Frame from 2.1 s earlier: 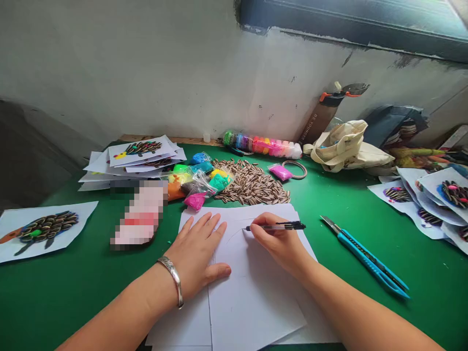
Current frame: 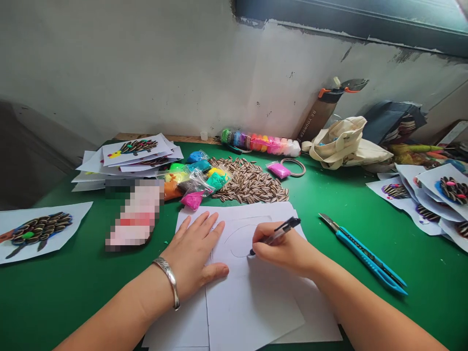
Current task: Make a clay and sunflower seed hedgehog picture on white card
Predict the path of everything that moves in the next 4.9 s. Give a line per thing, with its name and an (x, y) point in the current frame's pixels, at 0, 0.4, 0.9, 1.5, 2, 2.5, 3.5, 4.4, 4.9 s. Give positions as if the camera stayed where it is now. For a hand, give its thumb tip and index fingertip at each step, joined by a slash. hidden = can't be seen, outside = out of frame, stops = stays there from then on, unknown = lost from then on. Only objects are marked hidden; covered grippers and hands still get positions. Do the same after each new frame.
black ballpoint pen: (275, 236) (286, 216) (290, 210) (292, 209) (290, 212) (295, 211) (261, 251) (256, 258) (260, 255)
right hand: (260, 248)/(259, 253) (277, 232)/(279, 235) (280, 223)/(285, 227) (280, 222)/(284, 226) (278, 225)/(285, 228) (271, 215)/(272, 221) (237, 252)/(232, 249) (231, 260)/(226, 260) (237, 258)/(229, 261)

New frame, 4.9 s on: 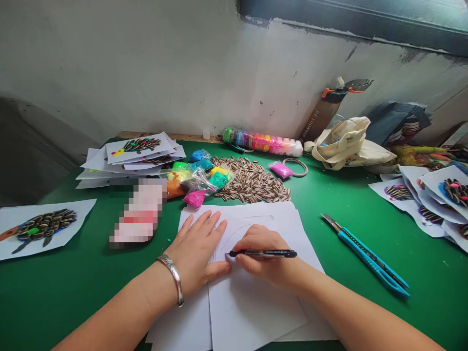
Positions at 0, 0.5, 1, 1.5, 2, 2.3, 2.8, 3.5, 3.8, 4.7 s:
black ballpoint pen: (263, 253) (268, 247) (282, 229) (296, 231) (301, 231) (287, 250) (284, 252) (283, 250) (286, 248) (295, 243)
left hand: (228, 264)/(228, 225) (227, 264)/(228, 225) (227, 263)/(227, 224) (224, 252)/(226, 217) (220, 246)/(226, 213) (222, 252)/(225, 224) stops
right hand: (240, 256)/(232, 259) (246, 250)/(241, 254) (259, 234)/(254, 239) (269, 234)/(265, 238) (276, 227)/(272, 230) (264, 249)/(259, 251) (259, 248)/(254, 250) (260, 247)/(255, 251) (263, 249)/(259, 255) (272, 241)/(270, 247)

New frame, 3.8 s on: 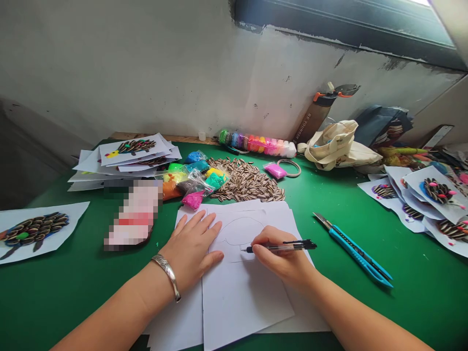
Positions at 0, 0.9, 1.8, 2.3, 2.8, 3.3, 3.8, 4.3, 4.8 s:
black ballpoint pen: (279, 247) (293, 241) (294, 240) (294, 239) (296, 237) (295, 238) (334, 221) (308, 222) (313, 224)
right hand: (258, 248)/(254, 254) (266, 240)/(264, 246) (268, 240)/(266, 247) (267, 240)/(265, 247) (271, 240)/(271, 249) (270, 240)/(269, 249) (294, 208)/(289, 198) (303, 216)/(290, 197) (298, 217)/(282, 204)

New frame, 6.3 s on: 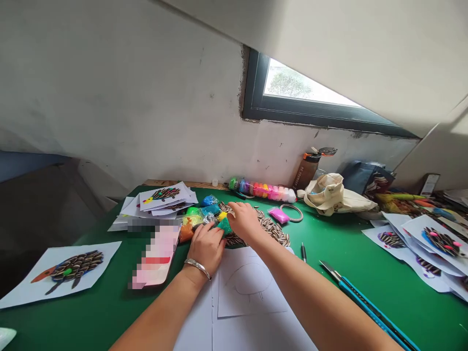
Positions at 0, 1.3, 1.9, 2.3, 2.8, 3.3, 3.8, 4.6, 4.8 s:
plastic bag of teal clay: (211, 210) (246, 238) (245, 240) (246, 242) (245, 241) (243, 245) (245, 247) (241, 261) (241, 262)
left hand: (224, 238)/(226, 232) (250, 243)/(250, 239) (251, 245)/(249, 246) (249, 245)/(246, 257) (246, 243)/(244, 257) (244, 243)/(241, 255) (248, 248)/(246, 257) (246, 250)/(243, 264) (247, 250)/(239, 265)
right hand: (231, 213)/(227, 205) (245, 243)/(243, 237) (246, 246)/(241, 242) (246, 246)/(244, 246) (248, 245)/(246, 247) (249, 244)/(251, 254) (251, 247)/(257, 255) (249, 261)/(242, 235) (249, 262)/(241, 245)

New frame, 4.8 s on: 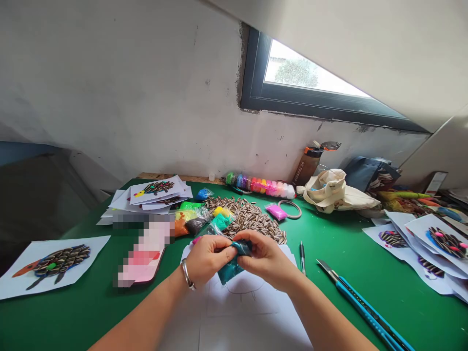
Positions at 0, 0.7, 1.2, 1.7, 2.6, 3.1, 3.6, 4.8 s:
plastic bag of teal clay: (233, 260) (235, 264) (233, 263) (233, 260) (229, 252) (228, 252) (226, 244) (228, 245)
left hand: (239, 250)/(230, 264) (242, 248)/(236, 263) (239, 245)/(237, 261) (237, 243)/(236, 257) (231, 234)/(230, 244) (232, 235)/(229, 246) (233, 238)/(231, 238) (234, 237)/(232, 238)
right hand: (240, 261)/(233, 243) (246, 254)/(240, 253) (244, 250)/(238, 249) (244, 249)/(244, 249) (243, 250)/(239, 243) (242, 263)/(237, 253) (242, 253)/(241, 245) (241, 243)/(239, 247)

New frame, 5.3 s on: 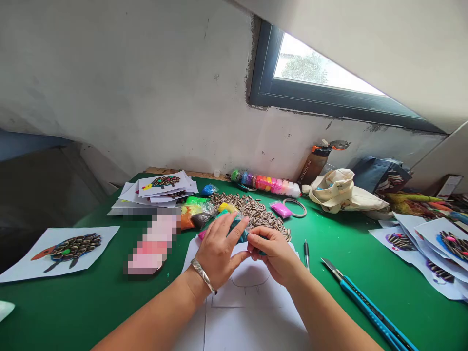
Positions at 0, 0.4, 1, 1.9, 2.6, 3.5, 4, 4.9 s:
plastic bag of teal clay: (237, 230) (225, 224) (223, 222) (223, 228) stops
small lump of teal clay: (261, 252) (262, 238) hidden hidden hidden (246, 239) (249, 237) (253, 238)
left hand: (245, 247)/(247, 220) (228, 226)/(226, 207) (224, 231)/(228, 217) (241, 224)/(264, 212) (244, 229)/(278, 233) (246, 232)/(252, 234) (259, 240)/(254, 236) (258, 239)/(255, 239)
right hand: (249, 235)/(248, 241) (258, 226)/(255, 222) (269, 215)/(261, 220) (256, 266)/(258, 211) (221, 284)/(231, 230) (248, 244)/(241, 236) (254, 236)/(249, 233) (252, 239)/(261, 254)

